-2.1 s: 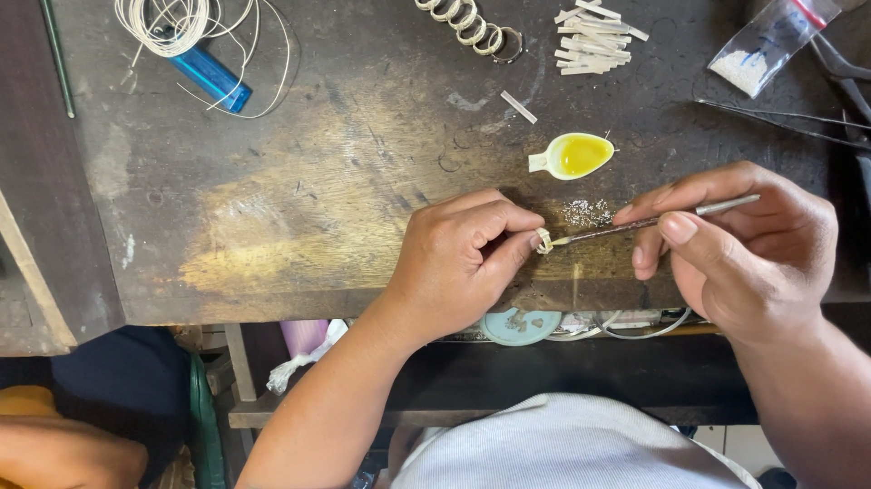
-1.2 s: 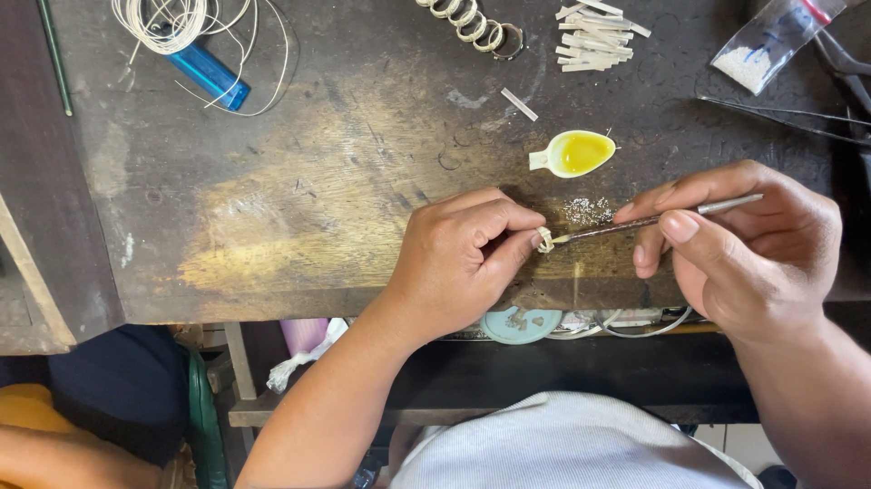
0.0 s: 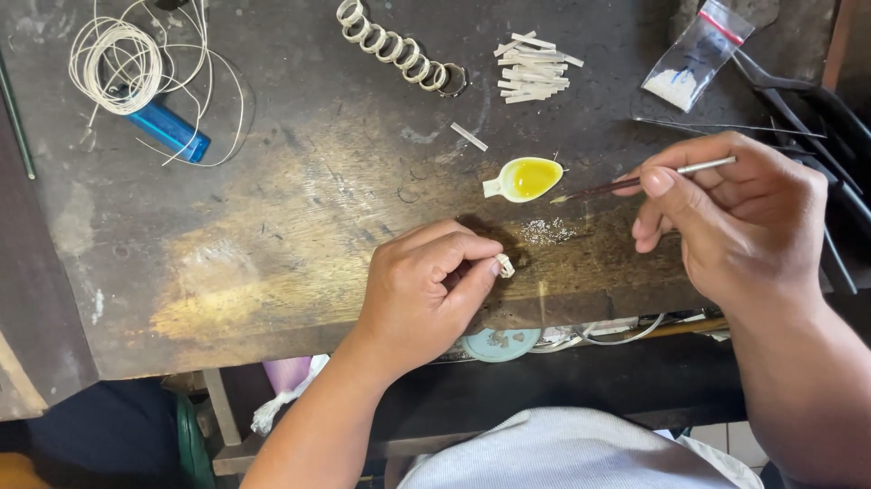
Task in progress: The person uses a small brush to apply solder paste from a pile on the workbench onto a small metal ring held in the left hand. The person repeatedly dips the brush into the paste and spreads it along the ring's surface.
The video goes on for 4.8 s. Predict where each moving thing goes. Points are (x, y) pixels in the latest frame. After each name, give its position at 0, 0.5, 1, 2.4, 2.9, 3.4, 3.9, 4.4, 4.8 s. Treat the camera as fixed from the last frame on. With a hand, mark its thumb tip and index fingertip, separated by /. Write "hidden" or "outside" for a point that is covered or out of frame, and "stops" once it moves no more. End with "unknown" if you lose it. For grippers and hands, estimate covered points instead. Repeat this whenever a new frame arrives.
small thin brush: (642, 181) (658, 189) (692, 191) (638, 198) (635, 205) (644, 195) (635, 160) (641, 168) (621, 232)
right hand: (640, 174)/(642, 175) (659, 195)/(657, 185) (714, 193)/(703, 173) (636, 195)/(634, 191) (630, 202)/(628, 196) (649, 190)/(648, 191) (637, 153)/(640, 157) (648, 157)/(656, 158) (630, 232)/(629, 223)

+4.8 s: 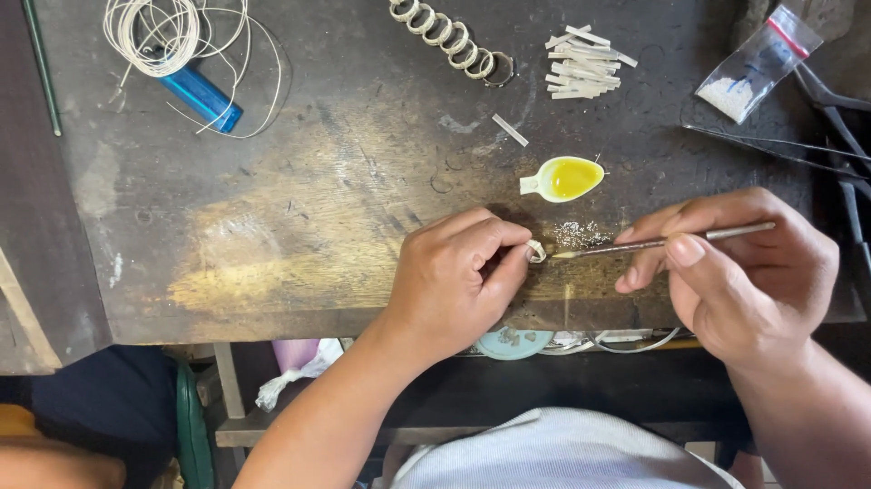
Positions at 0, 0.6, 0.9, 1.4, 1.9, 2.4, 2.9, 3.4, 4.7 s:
small thin brush: (664, 242) (646, 242) (672, 230) (648, 221) (656, 224) (641, 234) stops
right hand: (675, 243)/(672, 234) (657, 245)/(655, 239) (682, 229)/(682, 227) (646, 216)/(647, 212) (663, 220)/(661, 221) (658, 236)/(645, 220) (657, 236)/(648, 223) stops

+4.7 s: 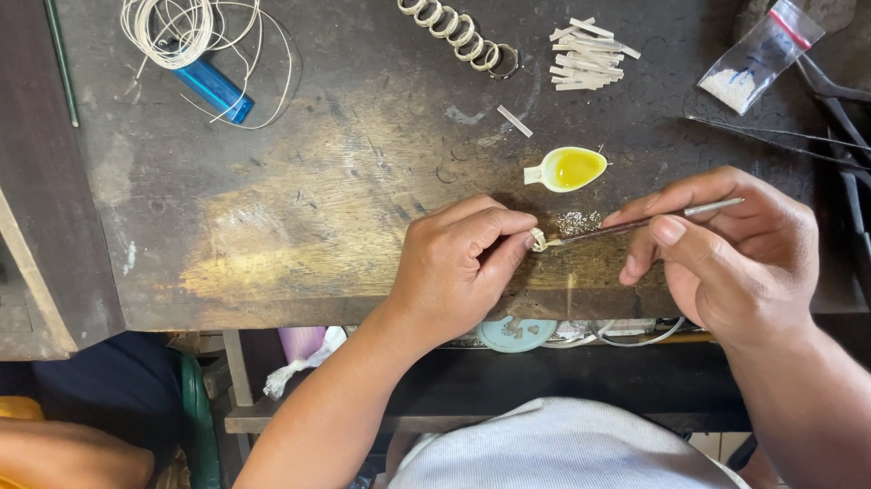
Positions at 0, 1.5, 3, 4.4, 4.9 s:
small thin brush: (644, 223) (658, 212) (703, 164) (693, 184) (655, 205)
small silver ring: (538, 240) (532, 237) (538, 234) (545, 226) (552, 231)
left hand: (529, 232)/(533, 224) (526, 234)/(535, 220) (533, 236)/(539, 224) (541, 238)/(544, 234) (540, 237)/(550, 237)
right hand: (656, 224)/(650, 215) (678, 207)/(675, 205) (717, 155)/(707, 158) (716, 177)/(704, 176) (670, 196)/(653, 197)

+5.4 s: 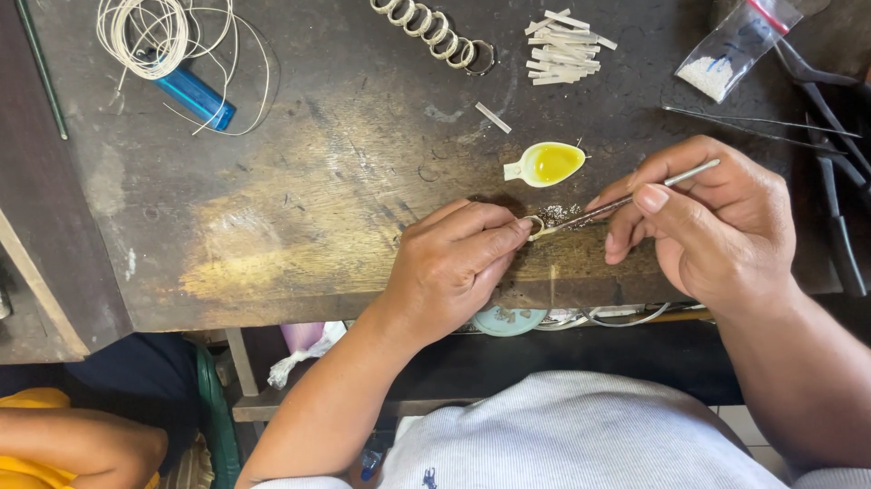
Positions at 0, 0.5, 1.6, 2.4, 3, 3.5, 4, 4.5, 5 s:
small thin brush: (627, 200) (660, 165) (639, 212) (609, 231) (660, 197) (645, 193) (641, 196) (641, 199) (648, 202)
small silver ring: (532, 227) (531, 223) (513, 211) (513, 213) (511, 210) (517, 211) (518, 213) (519, 215) (523, 220)
left hand: (523, 235)/(530, 232) (525, 231)/(529, 229) (507, 223)/(507, 223) (497, 224)/(508, 218) (512, 224)/(509, 226) (509, 219)/(512, 211) (509, 220)/(512, 211) (509, 223)/(512, 214) (513, 227)/(518, 221)
right hand: (640, 191)/(629, 191) (667, 155)/(658, 158) (653, 211)/(652, 204) (613, 234)/(608, 224) (666, 189)/(664, 190) (641, 188)/(638, 185) (639, 184)/(631, 183) (638, 188)/(635, 185) (647, 189)/(638, 191)

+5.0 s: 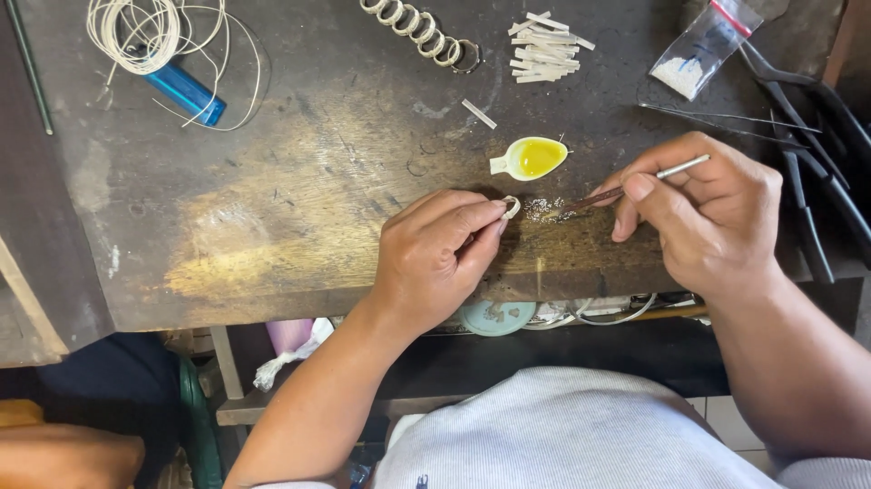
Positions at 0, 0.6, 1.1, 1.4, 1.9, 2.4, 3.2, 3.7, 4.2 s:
left hand: (499, 215)/(504, 209) (517, 229)/(510, 236) (515, 225)/(512, 233) stops

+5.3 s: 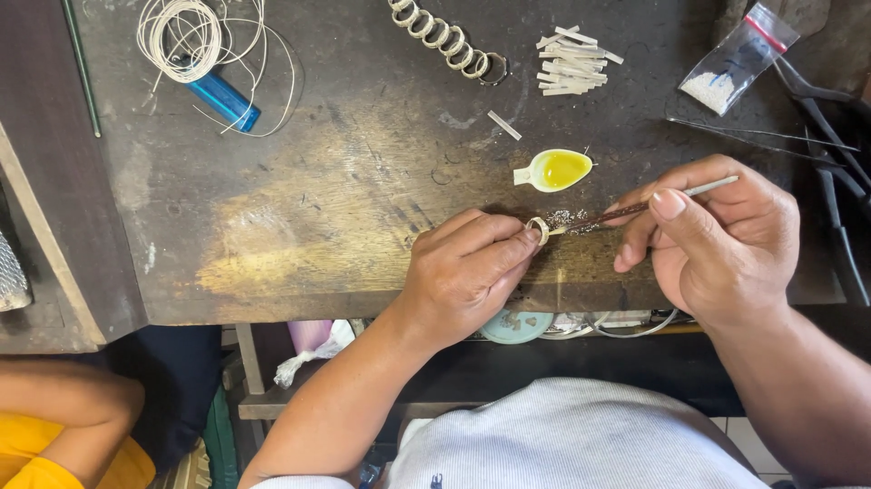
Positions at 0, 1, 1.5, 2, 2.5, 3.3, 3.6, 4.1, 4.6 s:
small thin brush: (642, 205) (642, 204) (642, 205) (642, 208) (659, 206) (655, 203) (662, 204) (636, 208) (636, 209)

